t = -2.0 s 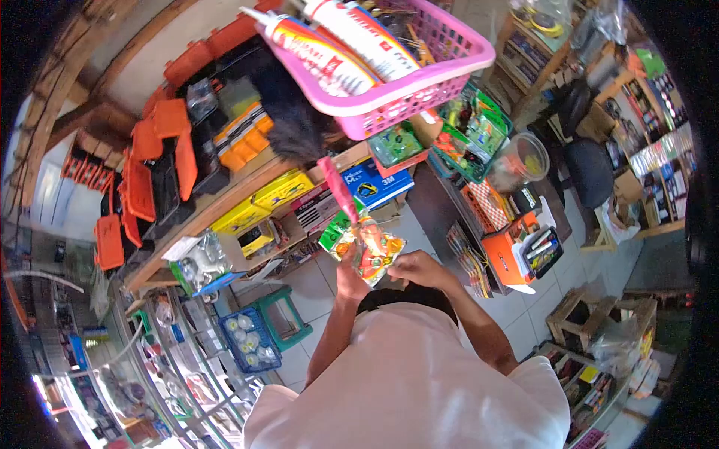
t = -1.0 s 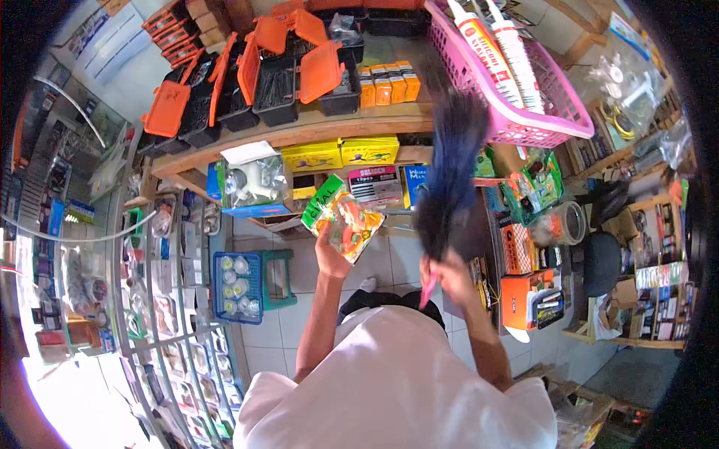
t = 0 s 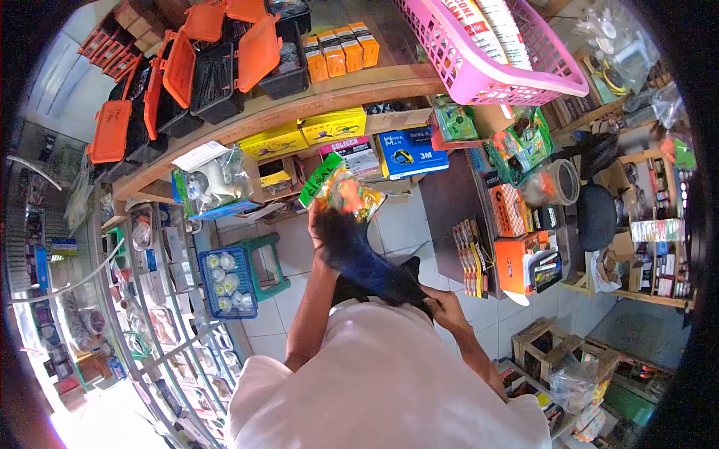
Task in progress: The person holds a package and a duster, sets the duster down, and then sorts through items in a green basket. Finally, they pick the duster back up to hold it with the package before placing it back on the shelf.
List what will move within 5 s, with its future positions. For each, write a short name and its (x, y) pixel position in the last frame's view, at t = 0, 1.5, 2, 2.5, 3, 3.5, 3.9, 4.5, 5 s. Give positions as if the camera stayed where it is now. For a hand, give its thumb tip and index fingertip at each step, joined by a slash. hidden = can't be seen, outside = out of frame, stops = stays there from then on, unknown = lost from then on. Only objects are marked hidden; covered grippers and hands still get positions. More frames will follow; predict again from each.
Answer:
black feather duster with pink handle: (371, 267) (443, 186) (383, 267) (391, 266) (390, 270) (380, 253) (367, 248) (370, 236) (375, 229)
green-topped CISAL packet with orange contents: (340, 193) (372, 223) (351, 215) (346, 222) (344, 228) (347, 229) (348, 222) (317, 218) (322, 215)
left hand: (317, 202)/(348, 185) (346, 210)/(371, 206) (319, 201)/(349, 199) (321, 209)/(346, 212) (318, 211)/(344, 216) (308, 209)/(344, 205) (304, 212)/(341, 202) (287, 211)/(315, 193) (285, 212)/(311, 193)
right hand: (425, 299)/(422, 286) (415, 257)/(421, 271) (440, 283)/(451, 294) (448, 284)/(461, 296) (447, 291)/(458, 304) (424, 287)/(432, 301) (409, 283)/(418, 295) (404, 282)/(411, 298) (406, 276)/(415, 292)

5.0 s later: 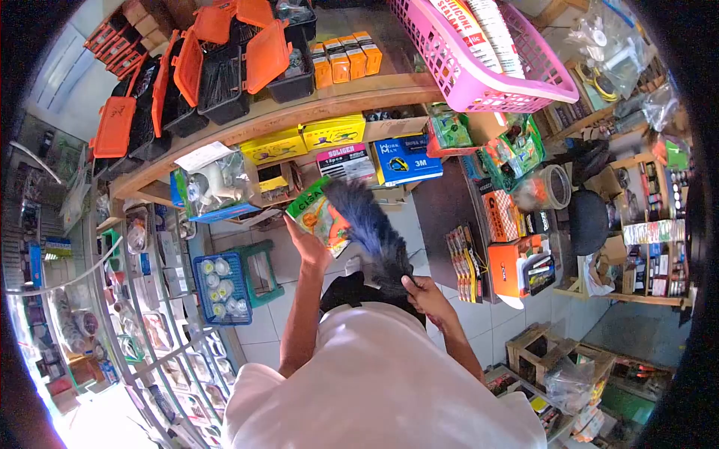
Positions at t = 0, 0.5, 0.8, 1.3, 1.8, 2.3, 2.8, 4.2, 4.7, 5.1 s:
black feather duster with pink handle: (373, 233) (369, 236) (374, 230) (362, 233) (349, 239) (342, 262) (381, 190) (351, 256) (367, 246) (359, 244)
green-topped CISAL packet with orange contents: (321, 219) (322, 225) (325, 222) (321, 227) (331, 219) (336, 215) (341, 227) (291, 200) (302, 200) (294, 203)
left hand: (285, 215)/(311, 197) (293, 211)/(324, 195) (291, 213)/(321, 199) (293, 213)/(322, 197) (290, 220)/(327, 198) (290, 229)/(320, 211) (310, 218)/(349, 199) (269, 221)/(300, 186) (280, 217)/(313, 181) (284, 227)/(309, 196)
right hand: (404, 278)/(413, 294) (403, 271)/(414, 286) (405, 263)/(414, 281) (395, 265)/(405, 283) (379, 270)/(389, 291) (382, 281)/(399, 297) (378, 260)/(383, 251) (404, 284)/(407, 280) (414, 286)/(419, 285) (411, 282)/(420, 285)

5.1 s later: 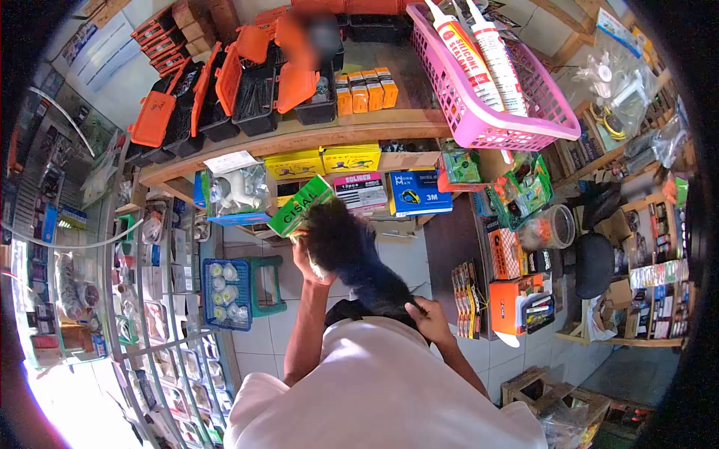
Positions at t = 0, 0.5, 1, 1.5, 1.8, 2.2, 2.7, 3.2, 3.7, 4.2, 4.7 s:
black feather duster with pink handle: (362, 264) (370, 241) (365, 254) (362, 248) (360, 247) (356, 252) (344, 273) (350, 274) (362, 264) (366, 252) (374, 260)
green-topped CISAL packet with orange contents: (307, 216) (322, 246) (326, 249) (320, 245) (318, 244) (315, 238) (322, 222) (320, 223) (315, 222) (321, 251) (334, 257)
left hand: (295, 235)/(321, 212) (312, 237)/(332, 226) (310, 235)/(341, 225) (316, 229)/(342, 215) (314, 227)/(342, 215) (309, 230)/(337, 215) (304, 232)/(330, 216) (291, 232)/(321, 213) (291, 231)/(322, 211) (293, 236)/(329, 216) (308, 240)/(332, 227)
right hand: (406, 305)/(415, 309) (411, 291)/(419, 297) (405, 296)/(413, 305) (399, 301)/(409, 309) (397, 301)/(408, 308) (392, 302)/(405, 313) (390, 310)/(396, 313) (398, 306)/(409, 314) (405, 300)/(417, 312) (411, 291)/(421, 307) (414, 297)/(430, 309)

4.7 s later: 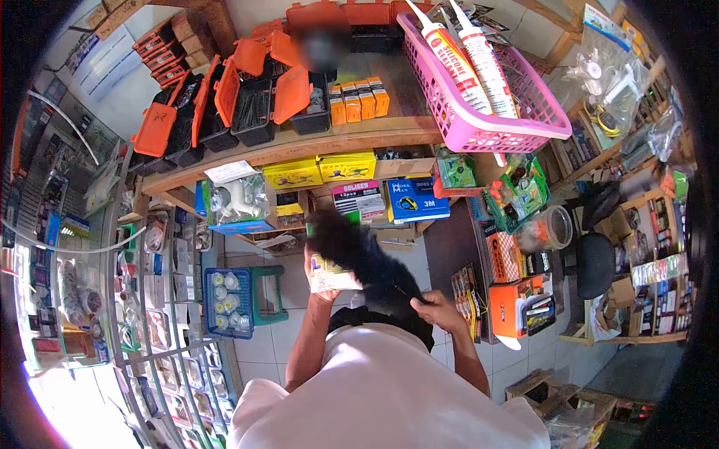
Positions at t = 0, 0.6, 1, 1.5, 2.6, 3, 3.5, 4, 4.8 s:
black feather duster with pink handle: (371, 265) (369, 272) (375, 255) (371, 260) (375, 263) (382, 253) (380, 254) (371, 266) (412, 104)
green-topped CISAL packet with orange contents: (331, 263) (335, 239) (343, 259) (343, 245) (342, 261) (335, 248) (331, 250) (322, 254) (342, 248)
left hand: (306, 247)/(328, 234) (311, 236)/(341, 229) (318, 240)/(343, 235) (309, 237)/(345, 231) (321, 250)/(340, 246) (305, 245)/(332, 231) (310, 245)/(330, 233) (313, 248)/(328, 233) (336, 248)/(344, 237)
right hand: (411, 301)/(428, 313) (420, 309)/(429, 312) (422, 298)/(434, 304) (420, 304)/(432, 310) (421, 300)/(434, 315) (416, 301)/(428, 314) (414, 303)/(426, 314) (407, 310)/(415, 317) (416, 147)/(412, 138)

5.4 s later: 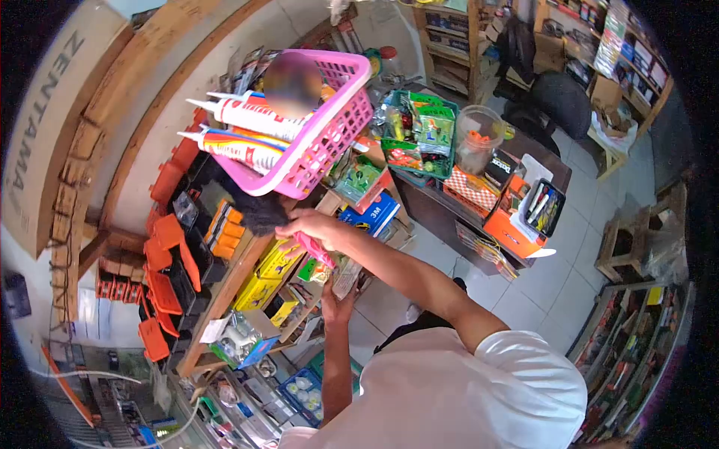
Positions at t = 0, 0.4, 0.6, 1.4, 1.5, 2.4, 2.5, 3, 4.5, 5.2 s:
black feather duster with pink handle: (265, 213) (266, 210) (279, 214) (279, 214) (279, 214) (279, 214) (279, 214) (279, 214) (239, 208) (323, 313)
green-topped CISAL packet with orange contents: (334, 273) (326, 212) (336, 194) (361, 169) (364, 171) (356, 179) stops
green-topped CISAL packet with green contents: (435, 130) (435, 130) (435, 130) (435, 130) (435, 130) (435, 130) (435, 130) (432, 128) (313, 322) (251, 312)
left hand: (331, 277)/(336, 268) (327, 241)/(328, 230) (339, 209)/(334, 201) (363, 174)/(348, 164) (369, 178)/(361, 167) (409, 174)/(396, 165) (420, 173)/(407, 163) (441, 175)/(430, 165) (303, 334)/(314, 322) (250, 330)/(254, 313)
right hand: (277, 229)/(278, 225) (298, 246)/(307, 213) (331, 237)/(332, 196) (443, 147)/(443, 137) (442, 127)/(441, 117) (437, 123)/(435, 104) (438, 123)/(437, 105) (434, 115)/(433, 108) (276, 232)/(281, 236) (375, 322)/(392, 322)

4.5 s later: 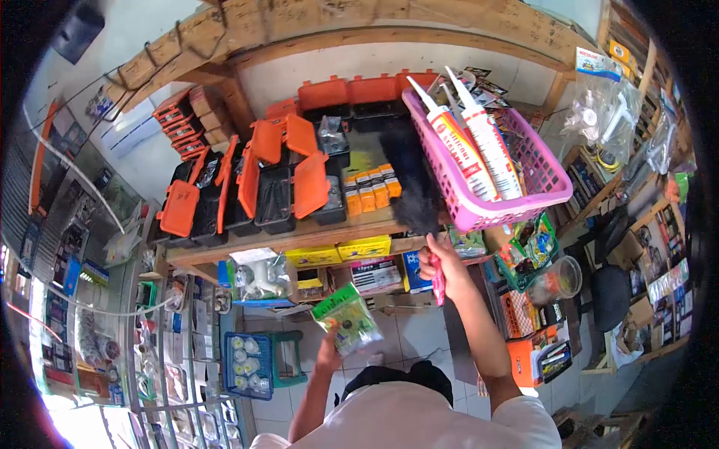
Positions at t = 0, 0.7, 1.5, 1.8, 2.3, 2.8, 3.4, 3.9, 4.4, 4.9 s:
black feather duster with pink handle: (413, 191) (376, 324) (372, 345) (378, 336) (397, 358) (408, 351) (407, 335) (410, 339) (432, 306) (414, 299)
green-topped CISAL packet with green contents: (347, 320) (315, 274) (314, 289) (312, 300) (349, 297) (372, 290) (365, 273) (368, 275) (381, 281) (362, 282)
left hand: (338, 325)/(350, 321) (307, 290)/(323, 278) (303, 304)/(318, 297) (302, 312)/(319, 299) (331, 318)/(352, 303) (349, 304)/(379, 289) (352, 288)/(376, 273) (351, 293)/(374, 277) (371, 293)/(389, 277) (371, 298)/(368, 284)
right hand: (430, 238)/(422, 243) (422, 362)/(429, 369) (418, 375)/(429, 381) (427, 368)/(436, 375) (449, 368)/(459, 371) (455, 362)/(461, 365) (454, 356)/(463, 363) (453, 360)/(463, 367) (457, 348)/(462, 358) (450, 338)/(455, 346)

